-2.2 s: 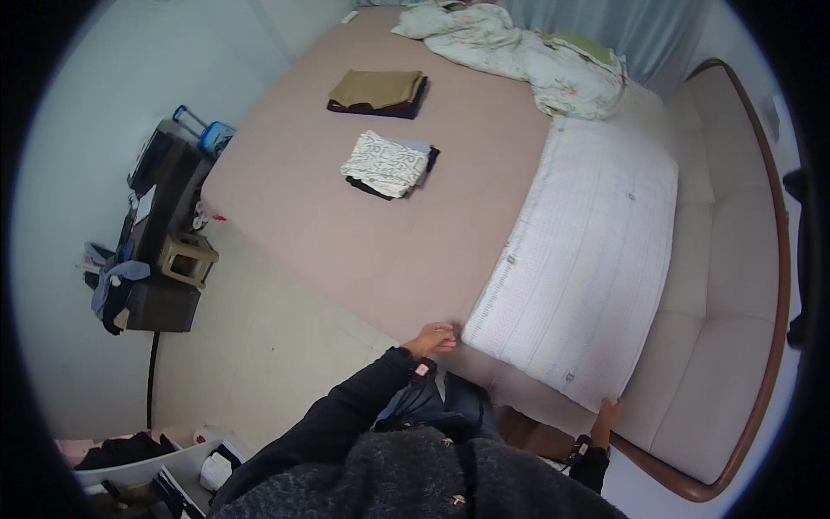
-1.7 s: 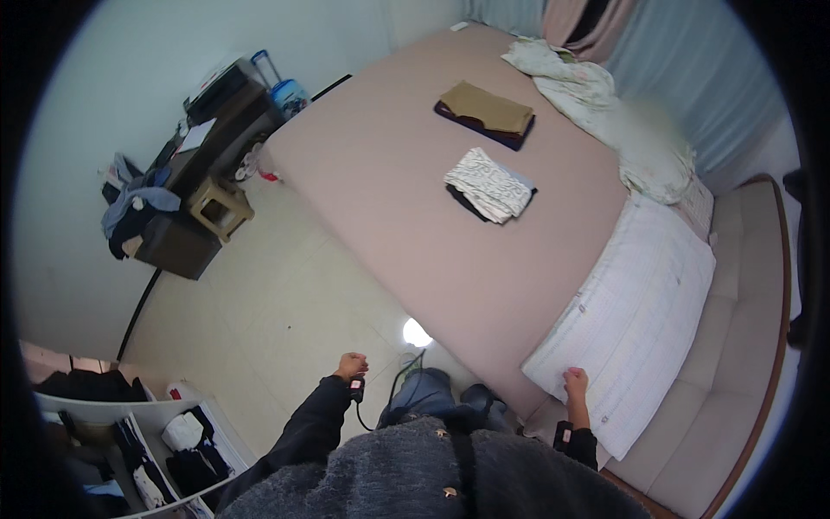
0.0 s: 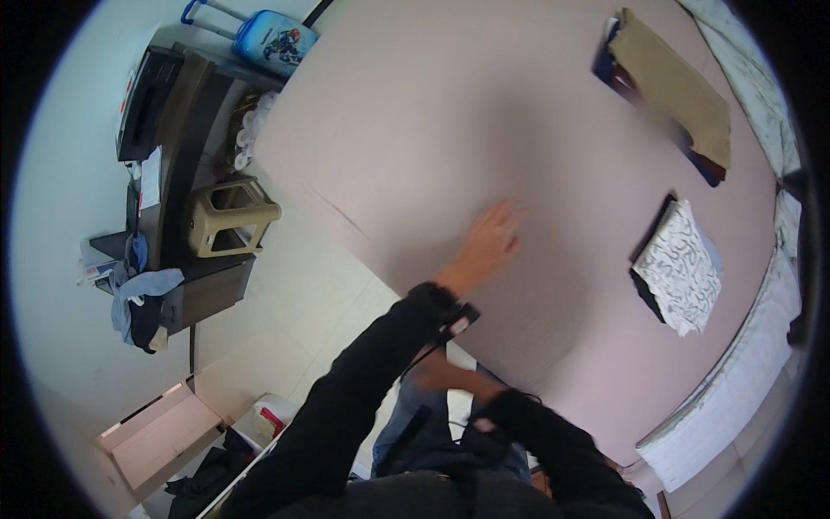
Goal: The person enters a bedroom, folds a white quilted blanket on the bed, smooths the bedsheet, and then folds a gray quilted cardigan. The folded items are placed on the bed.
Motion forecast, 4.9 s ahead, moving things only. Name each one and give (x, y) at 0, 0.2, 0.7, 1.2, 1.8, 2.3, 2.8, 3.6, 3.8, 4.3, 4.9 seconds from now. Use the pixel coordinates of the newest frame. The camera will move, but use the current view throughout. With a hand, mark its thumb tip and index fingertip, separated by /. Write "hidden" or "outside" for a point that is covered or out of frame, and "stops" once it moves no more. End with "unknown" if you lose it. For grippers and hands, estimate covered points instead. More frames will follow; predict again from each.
left hand: (512, 238)/(519, 215) (425, 229)/(428, 203) (371, 187)/(369, 158) (260, 140)/(253, 137) (276, 105)/(268, 95) (365, 53)/(365, 42) (518, 98)/(534, 83) (401, 105)/(407, 88) (355, 139)/(354, 119) (242, 324)/(243, 324) (189, 153)/(186, 146)
right hand: (425, 374)/(420, 365) (610, 260)/(615, 246) (482, 109)/(491, 88) (486, 122)/(493, 96) unknown

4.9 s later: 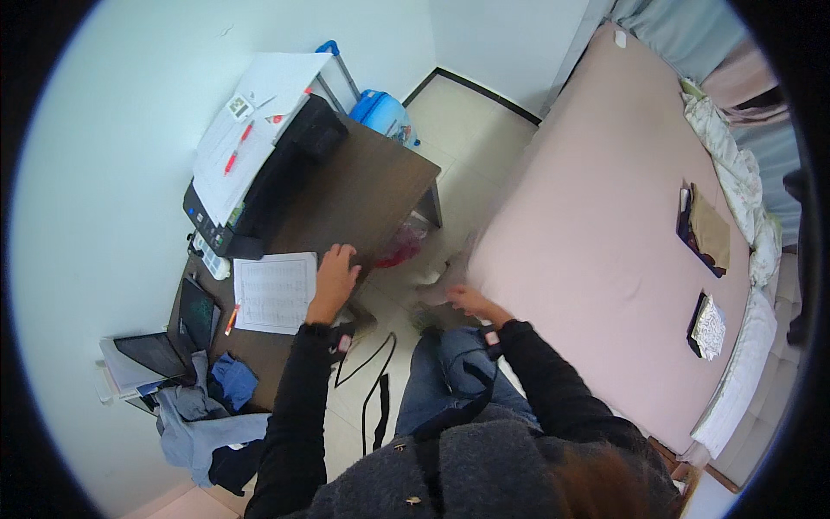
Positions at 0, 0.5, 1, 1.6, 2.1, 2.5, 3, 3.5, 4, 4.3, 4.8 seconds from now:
white paper roll: (620, 39) (620, 39) (620, 39) (620, 39) (620, 39) (620, 39) (620, 37) (635, 94) stops
left hand: (357, 270)/(353, 259) (359, 276)/(349, 263) (395, 173)/(393, 165) (359, 195)/(349, 195) (466, 105)/(463, 108) (609, 80)/(607, 81) (615, 48)/(606, 40) (630, 65)/(633, 56) (631, 63)/(630, 61) (635, 60)/(635, 60) (640, 55)/(639, 55)
right hand: (451, 300)/(452, 289) (548, 300)/(546, 301) (561, 232)/(560, 231) (555, 129)/(561, 123) (545, 120)/(549, 116) (613, 128)/(620, 127) (651, 148)/(662, 152) stops

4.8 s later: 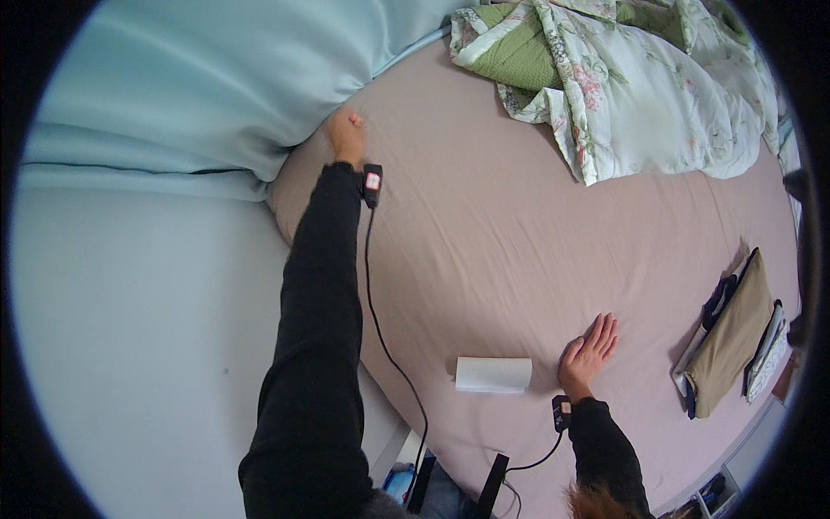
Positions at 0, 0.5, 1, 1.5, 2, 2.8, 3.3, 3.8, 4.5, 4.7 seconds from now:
white paper roll: (493, 374) (493, 374) (493, 374) (586, 303) (597, 311) stops
left hand: (359, 122)/(357, 125) (458, 407)/(457, 405) (447, 463)/(442, 454) (581, 318)/(571, 287) (468, 348)/(455, 325) (468, 287)/(451, 257) (477, 295)/(456, 260) (476, 293)/(454, 259) (413, 228)/(403, 207) (462, 179)/(460, 157)
right hand: (582, 340)/(603, 315) (584, 328)/(604, 304) (586, 310)/(606, 289) (582, 317)/(604, 296) (582, 324)/(601, 305) (676, 249)/(682, 226) (395, 267)/(382, 241) (342, 287)/(338, 269) (474, 192)/(474, 162) (475, 194)/(477, 163)

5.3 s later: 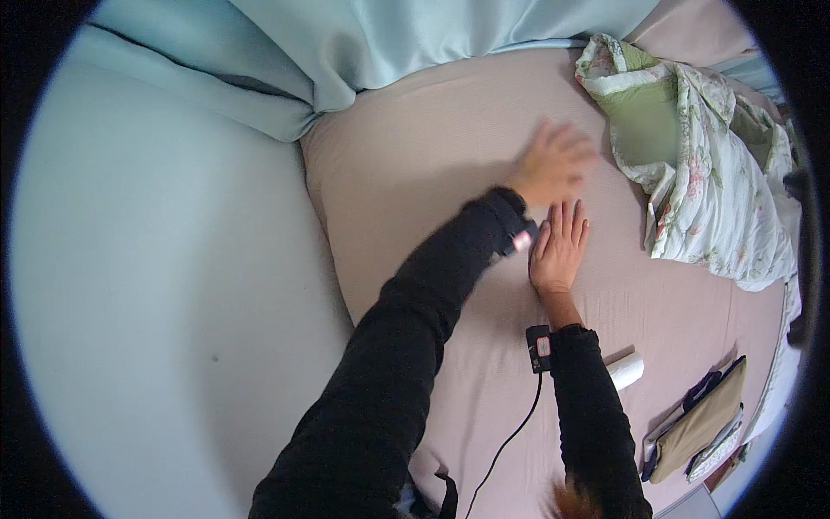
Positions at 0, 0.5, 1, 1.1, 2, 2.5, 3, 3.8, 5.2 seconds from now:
left hand: (562, 166)/(571, 145) (407, 117)/(403, 112) (498, 66)/(493, 60) (468, 70)/(462, 64) (329, 189)/(318, 174) (345, 182)/(332, 170) (370, 253)/(341, 234) (464, 252)/(457, 219) (646, 282)/(656, 272)

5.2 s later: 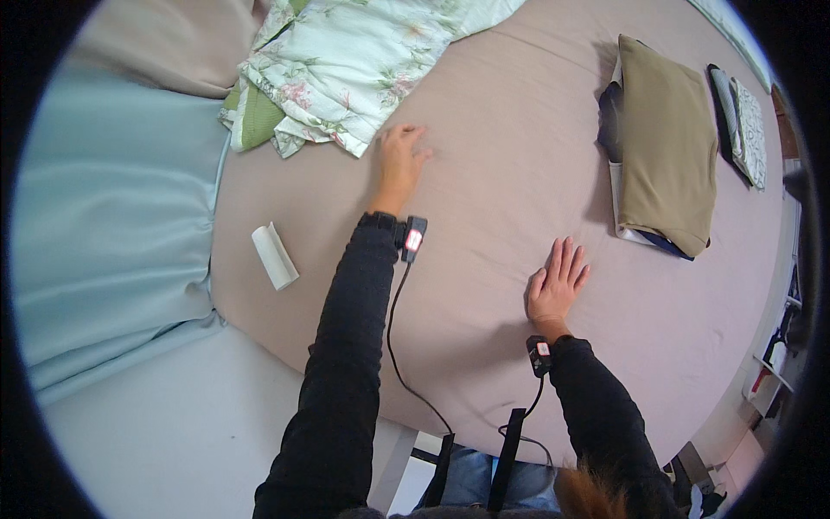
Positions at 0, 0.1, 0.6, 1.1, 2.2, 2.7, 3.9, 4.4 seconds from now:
left hand: (422, 150)/(419, 134) (420, 146)/(418, 135) (442, 86)/(441, 84) (431, 249)/(433, 251) (526, 183)/(524, 165) (522, 164)/(513, 160) (477, 293)/(473, 266) (510, 408)/(522, 399)
right hand: (544, 273)/(561, 240) (543, 274)/(560, 241) (538, 277)/(555, 245) (537, 275)/(554, 243) (537, 265)/(554, 235) (536, 267)/(553, 237) (569, 501)/(579, 498) (583, 438)/(594, 425)

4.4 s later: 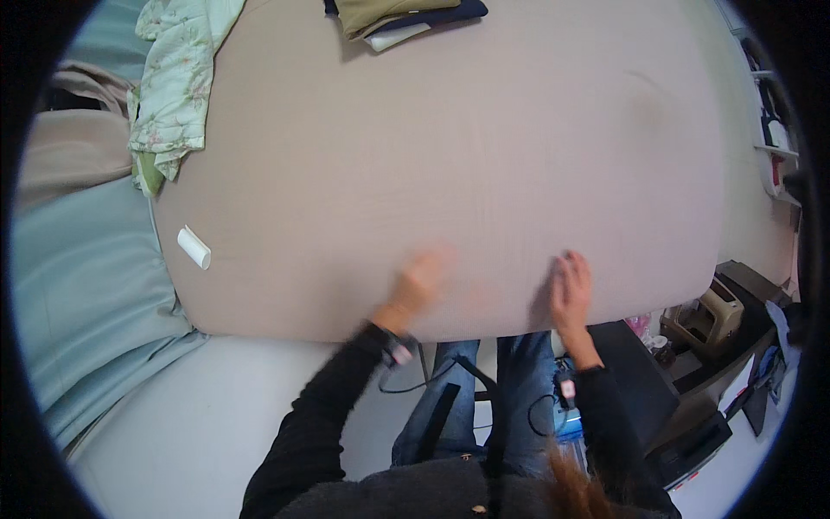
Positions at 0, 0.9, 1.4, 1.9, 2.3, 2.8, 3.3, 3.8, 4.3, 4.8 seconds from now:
left hand: (435, 280)/(439, 263) (361, 158)/(330, 144) (598, 297)/(606, 281) (539, 92)/(531, 63) (669, 344)/(674, 341) (467, 83)/(435, 67) (714, 237)/(716, 229) (629, 193)/(632, 166) (682, 270)/(694, 254) (632, 356)/(627, 352)
right hand: (558, 282)/(560, 260) (679, 266)/(691, 254) (689, 277)/(700, 261) (628, 216)/(635, 196) (710, 288)/(715, 282) (688, 228)/(691, 221) (689, 243)/(683, 246) (684, 241)/(678, 239) (668, 308)/(668, 307) (700, 371)/(711, 375)

